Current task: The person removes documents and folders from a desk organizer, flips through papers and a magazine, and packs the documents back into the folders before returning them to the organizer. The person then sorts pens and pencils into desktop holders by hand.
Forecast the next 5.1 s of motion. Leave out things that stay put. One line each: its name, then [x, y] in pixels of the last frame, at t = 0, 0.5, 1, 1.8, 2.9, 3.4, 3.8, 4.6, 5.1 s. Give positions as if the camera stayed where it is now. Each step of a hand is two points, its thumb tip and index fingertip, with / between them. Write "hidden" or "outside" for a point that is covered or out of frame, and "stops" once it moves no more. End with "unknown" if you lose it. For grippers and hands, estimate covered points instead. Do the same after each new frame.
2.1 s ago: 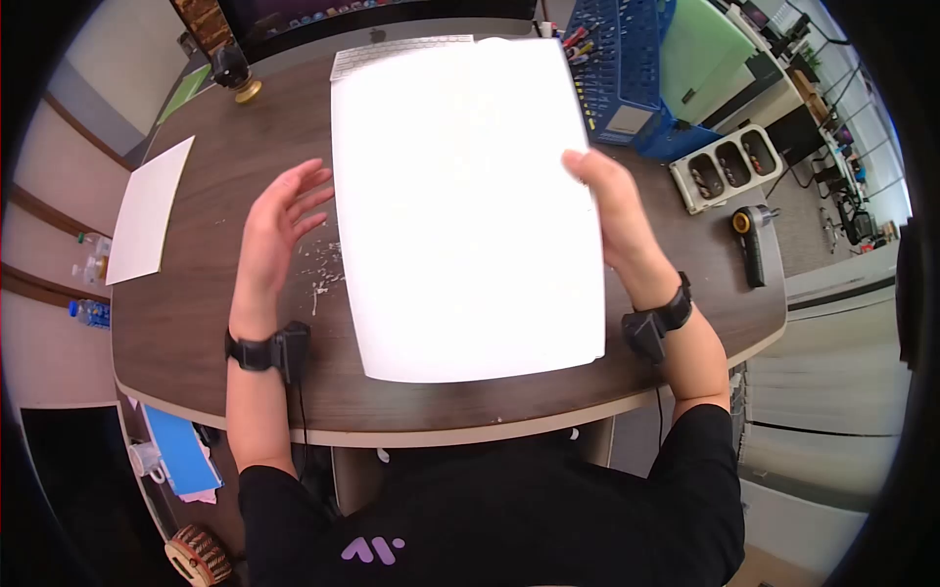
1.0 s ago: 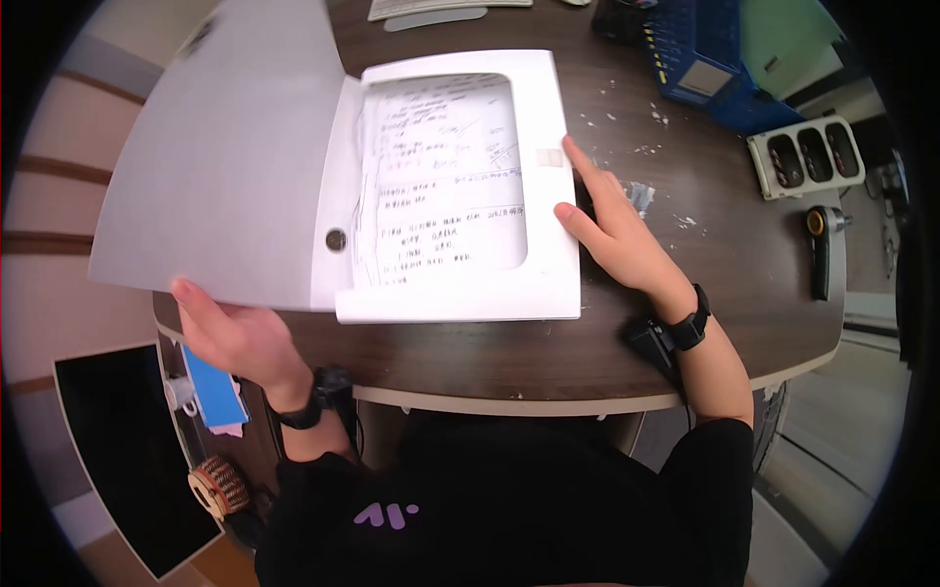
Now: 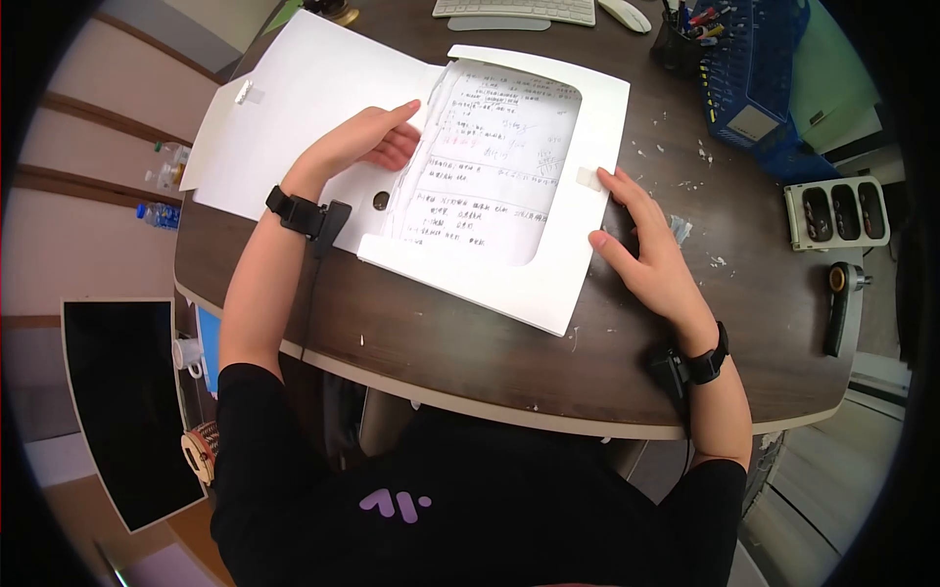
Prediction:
white box file: [477, 176] [480, 180] [481, 168] [479, 172] [447, 177] [434, 155] [412, 115] [438, 90] [468, 4]
stack of handwritten papers: [485, 164] [489, 164] [490, 158] [491, 169] [309, 135] [296, 132] [281, 132] stops
left hand: [419, 102]/[415, 145] [448, 124]/[458, 149] [439, 127]/[450, 152] [445, 135]/[450, 152] [245, 161]/[249, 165] [218, 152]/[209, 150] [333, 193]/[318, 161] [394, 189]/[380, 158] [384, 190]/[383, 164]
right hand: [599, 239]/[605, 178] [600, 237]/[605, 175] [600, 238]/[604, 172] [595, 243]/[602, 167] [571, 255]/[596, 161] [554, 193]/[579, 122] [548, 165]/[561, 101] unknown

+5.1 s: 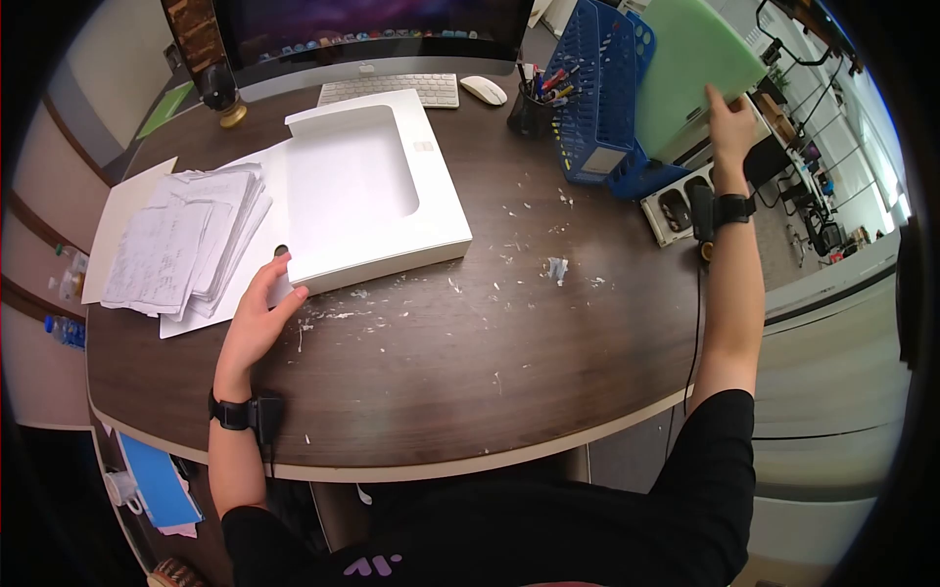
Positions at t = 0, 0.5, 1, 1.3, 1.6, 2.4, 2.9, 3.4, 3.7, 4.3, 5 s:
green box file: [693, 73] [761, 84] [429, 234] [425, 235] [429, 232] [399, 240] [396, 242] [401, 250] [410, 259] [449, 242] [444, 247]
thick stack of printed papers: hidden hidden hidden hidden [464, 277] [464, 277] [422, 217] [425, 229] [414, 238] [330, 245] [353, 244]
left hand: [303, 290]/[295, 265] [252, 288]/[258, 249] [394, 343]/[402, 281] [433, 354]/[446, 288] [424, 305]/[431, 279] [222, 291]/[175, 238] [373, 212]/[329, 231] [383, 210]/[376, 215] [389, 233]/[374, 235] [244, 226]/[258, 215] [263, 228]/[277, 217]
right hand: [709, 84]/[722, 92] [842, 137]/[837, 127] [514, 165]/[490, 175] [521, 174]/[484, 181] [522, 190]/[477, 195] [514, 198]/[488, 207] [514, 198]/[487, 208] [514, 197]/[491, 210] [512, 197]/[490, 208] [536, 179]/[515, 189] [529, 181]/[510, 189]

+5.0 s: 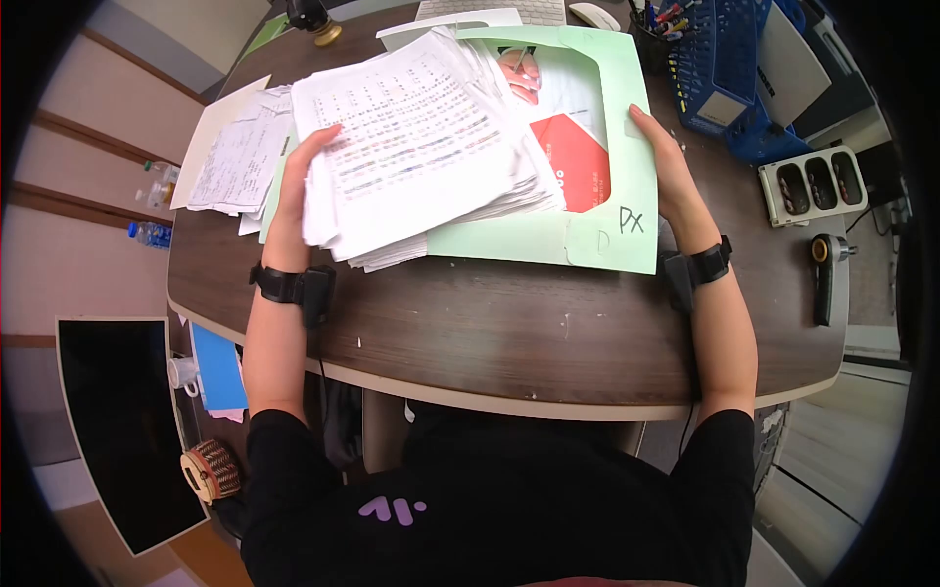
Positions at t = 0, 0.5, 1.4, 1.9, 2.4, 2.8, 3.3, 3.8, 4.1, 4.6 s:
green box file: [536, 169] [544, 166] [531, 186] [523, 186] [522, 207] [462, 220] [420, 218] [405, 235] stops
thick stack of printed papers: [419, 147] [400, 136] [351, 153] [331, 170] [320, 185] [281, 190] [237, 203] [226, 179] [182, 199] [263, 67]
red and white brochure: [551, 132] [551, 132] [551, 132] [529, 160] [519, 161] [429, 155] [365, 125] [293, 16] [336, 5] [494, 97]
left hand: [334, 131]/[356, 123] [327, 138]/[352, 131] [285, 157]/[322, 143] [267, 189]/[301, 166] [261, 194]/[290, 174] [233, 208]/[257, 185] [198, 240]/[206, 211] [198, 223]/[219, 201] [197, 201]/[228, 167] [212, 71]/[269, 40]
right hand: [633, 110]/[614, 116] [636, 112]/[615, 117] [620, 126]/[632, 108] [492, 174]/[439, 118] [480, 127]/[468, 120] [399, 99]/[405, 90] [369, 46]/[376, 38] outside outside outside

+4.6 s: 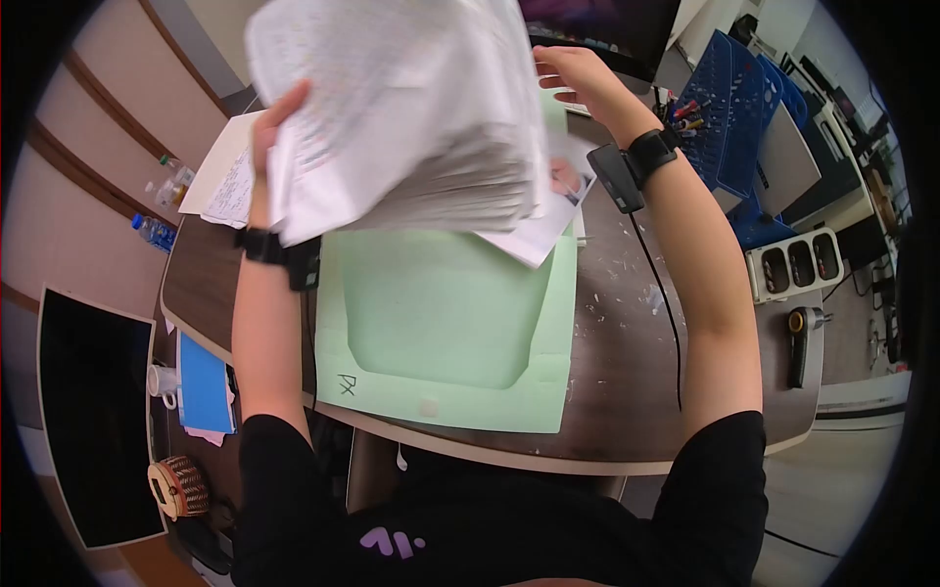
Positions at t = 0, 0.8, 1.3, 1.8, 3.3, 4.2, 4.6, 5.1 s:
green box file: [441, 301] [440, 316] [411, 313] [377, 285] [322, 248] [288, 200] [276, 207] [276, 209]
thick stack of printed papers: [397, 117] [412, 146] stops
Jil Sander magazine: [786, 158] [786, 158] [786, 158] [786, 158] [786, 158] [784, 166] [847, 154] [581, 205]
left hand: [300, 88]/[365, 78] [332, 273]/[321, 290] [222, 264]/[277, 254] [239, 281]/[250, 235] [201, 201]/[204, 206] [277, 297]/[272, 236] [262, 294]/[249, 251] [392, 325]/[398, 305]
right hand: [530, 56]/[525, 68] [572, 326]/[565, 335] [542, 312]/[512, 321] [472, 346]/[462, 322] [526, 202]/[536, 172] [791, 177]/[797, 180] [889, 189]/[882, 198] [605, 265]/[606, 214]

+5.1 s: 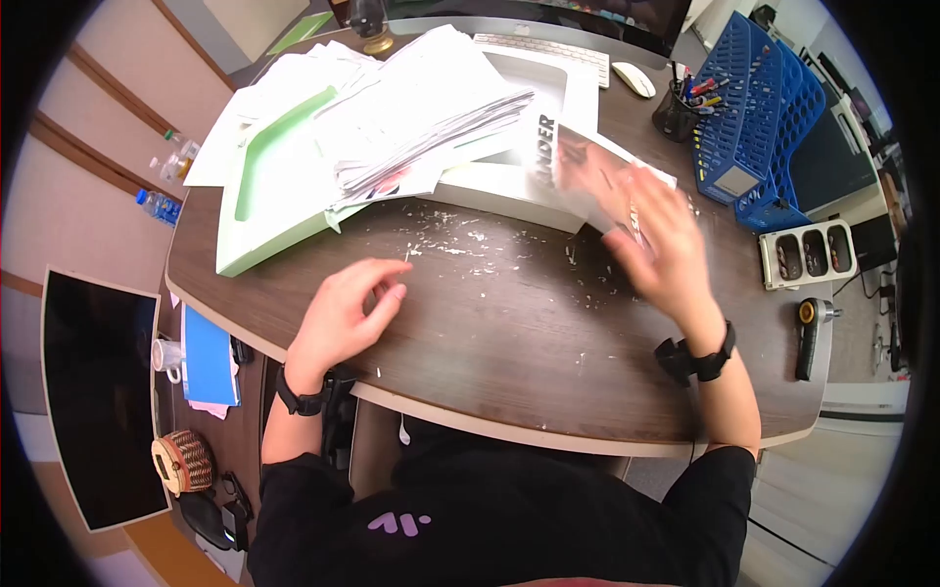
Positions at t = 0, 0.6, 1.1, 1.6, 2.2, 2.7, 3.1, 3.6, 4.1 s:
Jil Sander magazine: [595, 173] [617, 219] stops
dark gray clipboard folder: [825, 161] [825, 161] [838, 159] [851, 147] hidden hidden [530, 174] [485, 194] [393, 203]
left hand: [396, 290]/[402, 269] [403, 292]/[414, 292] [387, 281]/[402, 284] [387, 281]/[402, 284] [385, 279]/[401, 282] [403, 293]/[419, 289] [282, 231]/[351, 186] [331, 259]/[351, 227] [228, 299]/[268, 203]
right hand: [618, 234]/[621, 181] [847, 166]/[868, 168] [830, 158]/[836, 174] [861, 145]/[859, 153] unknown

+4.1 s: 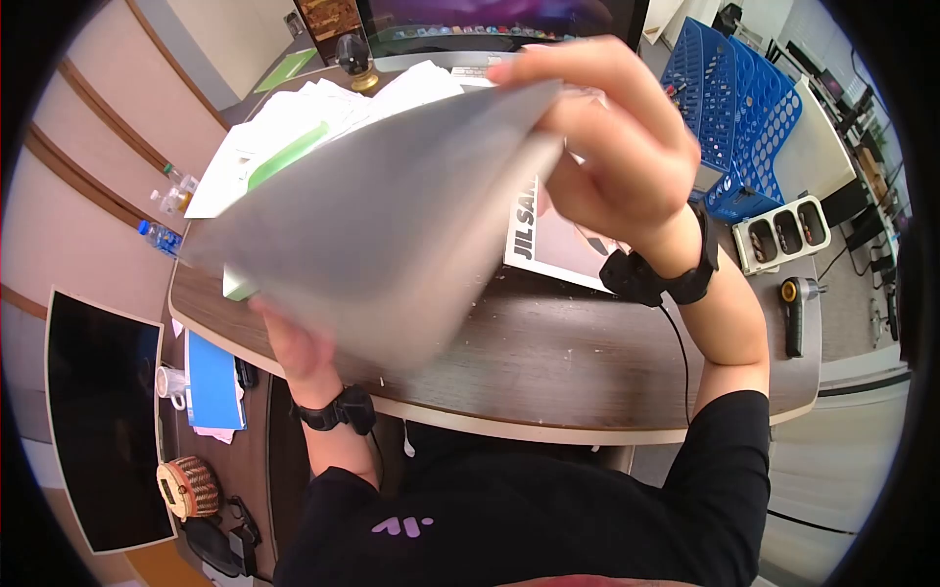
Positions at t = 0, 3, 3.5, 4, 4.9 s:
dark gray clipboard folder: [389, 220] [374, 302] [401, 294] [432, 284] [288, 238]
right hand: [503, 128]/[532, 115] [435, 187]/[427, 179] [500, 343]/[481, 336] [516, 311]/[515, 323] [506, 315]/[514, 328]

